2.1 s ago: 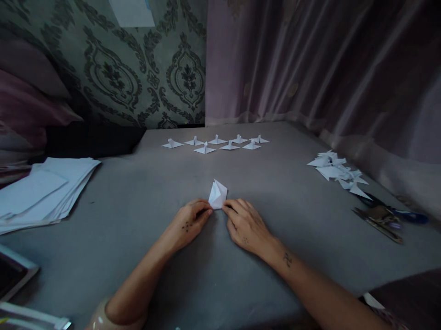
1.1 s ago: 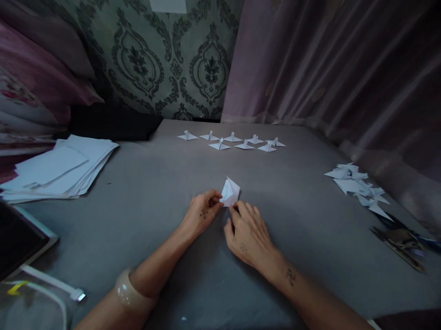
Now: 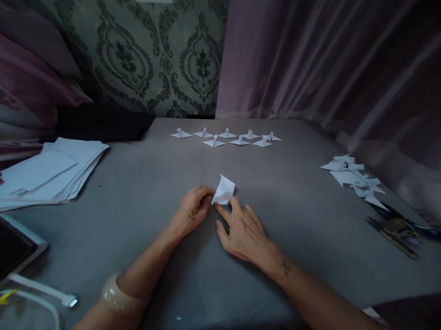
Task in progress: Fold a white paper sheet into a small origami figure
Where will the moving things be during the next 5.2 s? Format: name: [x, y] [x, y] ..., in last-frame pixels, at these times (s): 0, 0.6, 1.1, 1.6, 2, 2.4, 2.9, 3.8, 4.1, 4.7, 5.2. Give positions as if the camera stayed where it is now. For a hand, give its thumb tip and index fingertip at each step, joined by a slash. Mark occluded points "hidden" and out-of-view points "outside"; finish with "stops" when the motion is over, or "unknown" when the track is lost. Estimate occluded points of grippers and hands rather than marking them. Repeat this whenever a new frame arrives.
left hand: [210, 197]/[217, 195] [211, 200]/[221, 198] [213, 205]/[223, 202] [219, 206]/[228, 203] [225, 210]/[231, 209] [229, 210]/[228, 212] [231, 203]/[230, 208] [232, 201]/[228, 208] [231, 201]/[228, 208] [230, 202]/[229, 209] [218, 201]/[218, 199]
right hand: [219, 222]/[216, 203] [245, 213]/[235, 208] [234, 206]/[229, 197] [244, 193]/[240, 185] [244, 208]/[235, 204] [241, 213]/[235, 209] [241, 207]/[238, 209] [246, 205]/[243, 207] [249, 211]/[237, 207] [243, 216]/[229, 207] [237, 219]/[228, 210]

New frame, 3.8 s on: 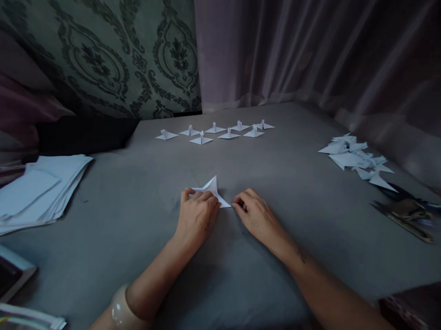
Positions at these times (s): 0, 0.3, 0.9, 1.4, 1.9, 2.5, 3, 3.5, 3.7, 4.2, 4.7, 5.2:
white folded origami paper: [213, 192] [213, 191] [211, 191] [211, 193] [213, 192] [213, 192] [213, 191] [213, 194] [214, 195] [233, 189] stops
left hand: [219, 202]/[217, 210] [218, 202]/[217, 209] [218, 203]/[218, 210] [205, 203]/[206, 201] [204, 196]/[209, 193] [212, 197]/[207, 199] [210, 194]/[207, 195] [205, 199]/[204, 199] [206, 203]/[208, 203] [209, 208]/[213, 204] [216, 210]/[220, 205] [219, 202]/[218, 205]
right hand: [236, 204]/[234, 207] [239, 211]/[226, 207] [232, 216]/[217, 209] [226, 221]/[216, 212] [219, 223]/[215, 205] [218, 224]/[216, 205] [215, 223]/[215, 204] [218, 221]/[217, 213] [222, 211]/[220, 198] [231, 209]/[225, 207] [234, 207]/[231, 209] [231, 200]/[234, 208]

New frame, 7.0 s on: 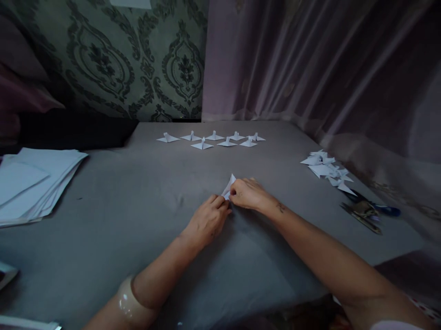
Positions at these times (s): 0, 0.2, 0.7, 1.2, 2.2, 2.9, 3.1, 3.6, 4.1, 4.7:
white folded origami paper: [229, 188] [232, 189] [236, 189] [236, 189] [235, 188] [235, 188] [233, 191] [251, 213] [251, 220] [228, 199]
left hand: [232, 211]/[231, 211] [234, 212]/[230, 211] [232, 214]/[234, 202] [232, 214]/[235, 201] [232, 216]/[234, 202] [233, 216]/[235, 203] [232, 215]/[235, 205] [232, 208]/[235, 203] [235, 213]/[233, 216] [228, 207]/[230, 205]
right hand: [234, 195]/[232, 198] [231, 192]/[236, 199] [249, 204]/[241, 198] [246, 206]/[238, 197] [245, 209]/[234, 199] [250, 203]/[240, 192] [245, 199]/[230, 186] [242, 187]/[238, 189] [240, 191]/[236, 188] [237, 205]/[230, 206]

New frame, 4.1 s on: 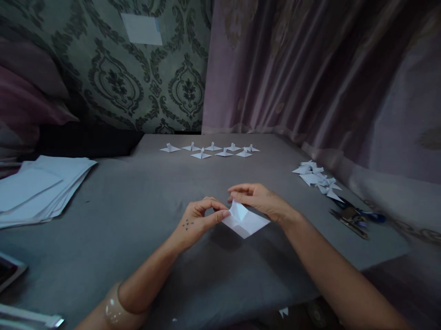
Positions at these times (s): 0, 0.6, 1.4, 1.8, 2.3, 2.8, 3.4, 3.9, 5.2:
white folded origami paper: [243, 219] [222, 200] [228, 201] [229, 209] [227, 218] [227, 223] [220, 204] [221, 202] [220, 189]
left hand: [228, 212]/[227, 215] [222, 206]/[223, 205] [223, 209]/[225, 209] [225, 208]/[222, 200] [225, 209]/[223, 212] [221, 206]/[220, 210] [209, 193]/[209, 194] stops
right hand: [233, 193]/[230, 192] [230, 204]/[224, 206] [235, 206]/[228, 210] [238, 204]/[235, 209] [230, 206]/[231, 211] [225, 205]/[224, 208] [231, 190]/[225, 196] [228, 199]/[223, 196] [232, 199]/[230, 194]

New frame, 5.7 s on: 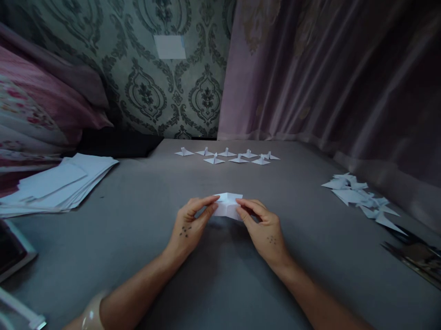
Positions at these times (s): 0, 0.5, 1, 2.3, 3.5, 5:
white folded origami paper: [228, 205] [228, 207] [229, 209] [229, 215] [230, 218] [229, 219]
left hand: [216, 207]/[220, 199] [223, 211]/[228, 207] [226, 212]/[229, 210] [225, 215]/[226, 214] stops
right hand: [240, 208]/[235, 202] [236, 211]/[231, 208] [234, 211]/[230, 208] [234, 213]/[231, 215] [241, 212]/[238, 211] [236, 215]/[235, 220]

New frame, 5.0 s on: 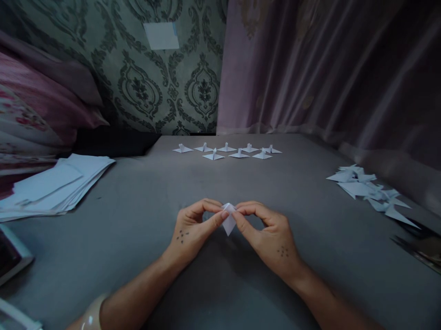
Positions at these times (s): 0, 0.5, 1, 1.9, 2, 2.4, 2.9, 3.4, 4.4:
white folded origami paper: [229, 218] [230, 220] [222, 201] [231, 203] [231, 203] [232, 206] [231, 207] [234, 215] [233, 222]
left hand: [227, 214]/[224, 216] [229, 213]/[221, 202] [217, 201]/[216, 200] [230, 214]/[229, 212] [230, 214]/[229, 209] [228, 214]/[227, 213] [225, 213]/[224, 209] [234, 222]/[234, 219] [232, 223]/[233, 224]
right hand: [236, 214]/[235, 219] [235, 212]/[242, 207] [234, 207]/[239, 195] [238, 214]/[240, 204] [238, 215]/[237, 209] [236, 216]/[237, 208] [235, 219]/[237, 209] [242, 217]/[234, 217] [240, 220]/[233, 223]

